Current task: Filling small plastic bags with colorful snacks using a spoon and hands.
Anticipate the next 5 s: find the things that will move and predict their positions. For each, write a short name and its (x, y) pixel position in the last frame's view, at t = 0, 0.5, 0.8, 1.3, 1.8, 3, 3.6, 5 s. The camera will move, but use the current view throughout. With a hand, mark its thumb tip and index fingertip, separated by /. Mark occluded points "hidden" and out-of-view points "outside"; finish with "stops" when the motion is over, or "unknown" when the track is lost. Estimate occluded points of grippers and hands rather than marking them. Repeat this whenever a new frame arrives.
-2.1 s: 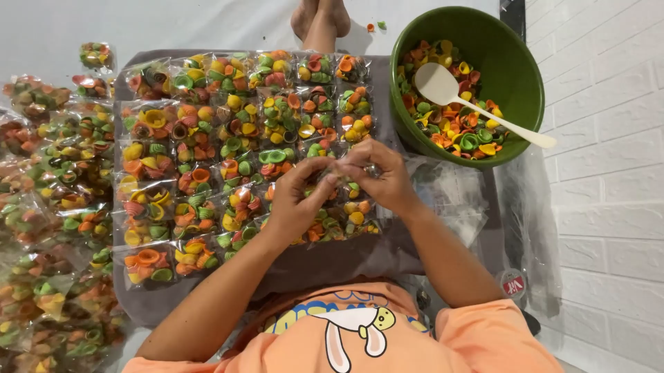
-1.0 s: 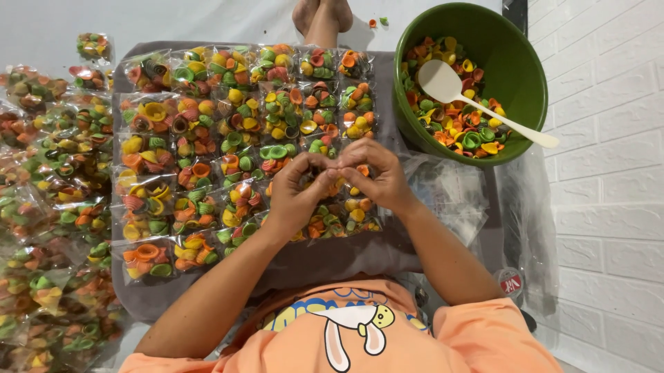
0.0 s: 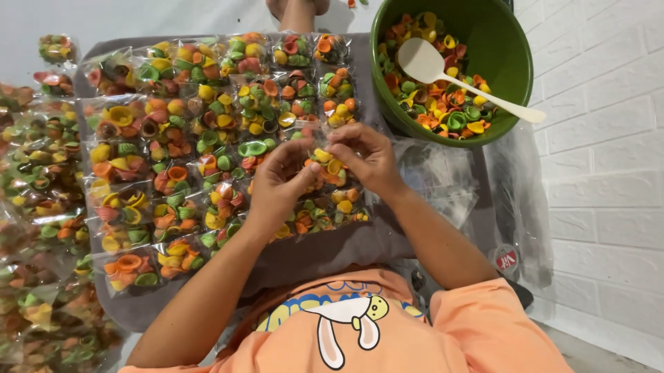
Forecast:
clear bag filled with colorful snacks: (324, 162) (318, 165) (317, 164) (319, 158) (324, 161) (322, 156) (308, 142) (147, 150)
left hand: (321, 166)/(313, 145) (308, 157)/(308, 153) (310, 161)/(307, 153) (308, 156)/(303, 141) (303, 158)/(303, 143) (307, 165)/(300, 150) (298, 172)/(304, 135) (163, 164)/(124, 139)
right hand: (330, 148)/(329, 138) (325, 168)/(324, 144) (330, 156)/(330, 146) (334, 151)/(333, 137) (341, 148)/(340, 139) (343, 144)/(323, 155) (306, 169)/(325, 133) (323, 161)/(322, 124)

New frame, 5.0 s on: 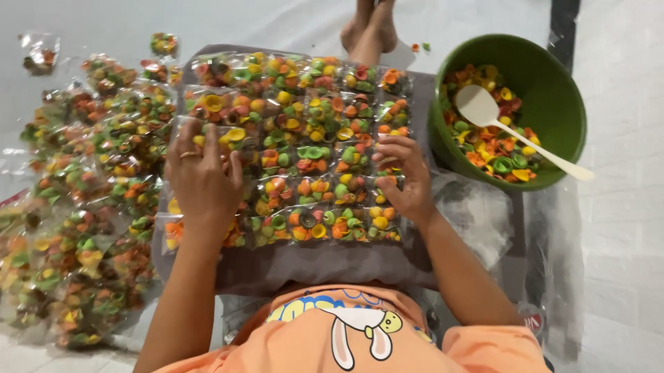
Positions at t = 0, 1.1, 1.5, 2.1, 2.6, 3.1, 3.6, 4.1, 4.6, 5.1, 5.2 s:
clear bag filled with colorful snacks: (230, 140) (243, 151) stops
small clear plastic bag: hidden hidden (471, 267) (419, 233) (370, 216) (373, 197) (379, 201) (386, 211) (378, 202) stops
stack of empty clear bags: (481, 228) (496, 259) (481, 258) (474, 242) (474, 242) (474, 242) (466, 251) (471, 239) (492, 266) (469, 265) (476, 266)
left hand: (235, 155)/(214, 127) (446, 293)/(473, 261) (457, 288)/(471, 279) (410, 225)/(419, 212) (381, 197)/(381, 183) (366, 181)/(364, 175) (360, 174)/(355, 171) (358, 182)/(348, 171) (352, 180)/(348, 168) (354, 180)/(350, 170) (357, 182)/(353, 172)
right hand: (374, 179)/(379, 146) outside outside (398, 243)/(417, 202) (381, 206)/(390, 178) (380, 226)/(397, 179) (439, 247)/(459, 210) (423, 254)/(430, 221) (480, 232)/(499, 225) (472, 258)/(481, 245) (475, 241)/(487, 236)

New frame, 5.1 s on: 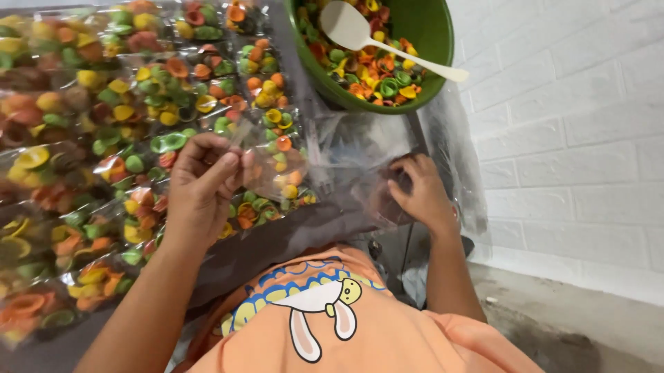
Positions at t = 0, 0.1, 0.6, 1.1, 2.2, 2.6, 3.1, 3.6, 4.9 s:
small clear plastic bag: (270, 166) (273, 167) (249, 160) (192, 237) (259, 173) (263, 177) (250, 186) (256, 198) (253, 203)
left hand: (230, 155)/(222, 143) (234, 156)/(226, 144) (241, 167)/(228, 159) (150, 252)/(126, 239) (258, 158)/(254, 152) (259, 162)/(252, 165) (246, 175)/(241, 171) (256, 192)/(254, 186) (260, 204)/(242, 197)
right hand: (388, 184)/(391, 169) (385, 167)/(394, 158) (414, 209)/(413, 194) (435, 239)/(438, 221) (266, 176)/(265, 162) (261, 175)/(263, 169) (257, 185)/(256, 159) (265, 201)/(256, 179) (267, 211)/(259, 180)

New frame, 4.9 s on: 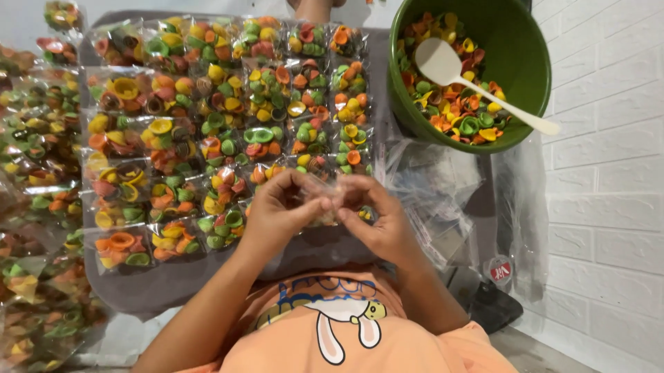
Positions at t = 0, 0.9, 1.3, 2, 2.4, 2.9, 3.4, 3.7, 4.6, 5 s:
small clear plastic bag: (328, 202) (338, 209) (343, 212) (339, 210) (342, 212) (336, 205) (336, 210) (345, 207) (345, 202) (354, 205)
left hand: (334, 204)/(319, 194) (342, 222)/(342, 203) (338, 228)/(343, 152) (326, 220)/(327, 173) (326, 228)/(329, 182) (323, 208)/(329, 182) (324, 208)/(335, 185) (321, 198)/(334, 181) (339, 231)/(334, 174) (341, 216)/(346, 170)
right hand: (338, 213)/(339, 182) (364, 201)/(350, 187) (361, 213)/(356, 199) (344, 223)/(350, 199) (356, 219)/(354, 205) (344, 217)/(351, 196) (348, 215)/(348, 211) (340, 219)/(338, 207) (337, 221)/(336, 199) (332, 233)/(331, 203)

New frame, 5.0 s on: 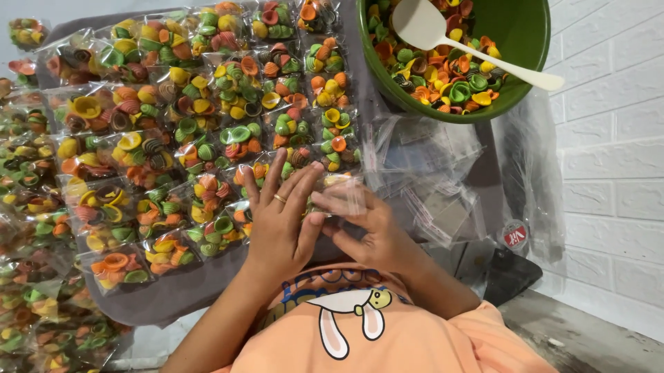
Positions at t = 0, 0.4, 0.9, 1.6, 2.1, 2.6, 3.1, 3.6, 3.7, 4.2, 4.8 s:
small clear plastic bag: (336, 198) (337, 204) (324, 209) (303, 190) (307, 191) (308, 184) (307, 183) (312, 179) (312, 178) (315, 186) (326, 195)
white plastic spoon: (450, 41) (450, 41) (450, 41) (456, 45) (479, 28) (476, 68) (494, 63) (493, 73) (495, 71) (444, 134) (405, 157)
spoonful of yellow, green and brown snacks: hidden hidden hidden hidden hidden hidden (442, 62) (440, 70) (441, 67) (383, 148) (344, 179)
left hand: (323, 211)/(323, 162) (329, 230)/(333, 180) (315, 216)/(332, 190) (278, 184)/(307, 193) (281, 186)/(308, 192) (289, 184)/(312, 194) (288, 181)/(313, 185) (295, 180)/(319, 177) (295, 180)/(317, 184) (299, 183)/(321, 180) (312, 188)/(331, 183)
right hand: (319, 228)/(312, 199) (328, 231)/(325, 210) (330, 239)/(319, 213) (479, 54)/(483, 32) (498, 37)/(497, 36) (504, 74)/(498, 64) (525, 72)/(519, 64) (526, 80)/(520, 74) (527, 80)/(522, 72) (487, 142)/(474, 132) (448, 163)/(459, 155)

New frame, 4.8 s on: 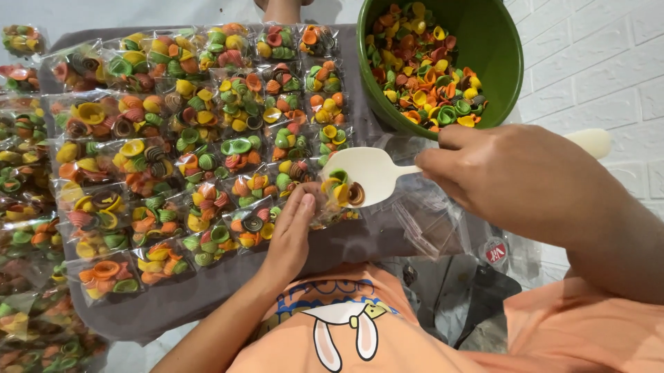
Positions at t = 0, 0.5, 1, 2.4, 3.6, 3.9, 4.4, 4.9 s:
small clear plastic bag: (322, 205) (328, 208) (307, 179) (300, 189) (320, 189) (332, 199) (330, 195) (314, 188)
white plastic spoon: (402, 170) (409, 167) (422, 124) (457, 58) (477, 91) (437, 123) (409, 140) (455, 98)
spoonful of yellow, green and brown snacks: (342, 190) (339, 189) (297, 180) (303, 206) (319, 198) (329, 206) (326, 204) (308, 198)
spoonful of yellow and green snacks: hidden hidden hidden hidden (425, 86) (377, 132) (335, 194) (312, 187)
left hand: (309, 198)/(327, 194) (308, 201)/(334, 185) (311, 207)/(311, 166) (295, 191)/(307, 180) (321, 213)/(323, 179) (334, 227)/(336, 192) (332, 223)/(331, 185) (322, 206)/(320, 176)
right hand: (440, 177)/(450, 170) (471, 181)/(460, 172) (487, 158)/(460, 109) (485, 59)/(486, 61) (505, 100)/(499, 91) (472, 132)/(462, 123) (446, 147)/(443, 130) (488, 109)/(482, 95)

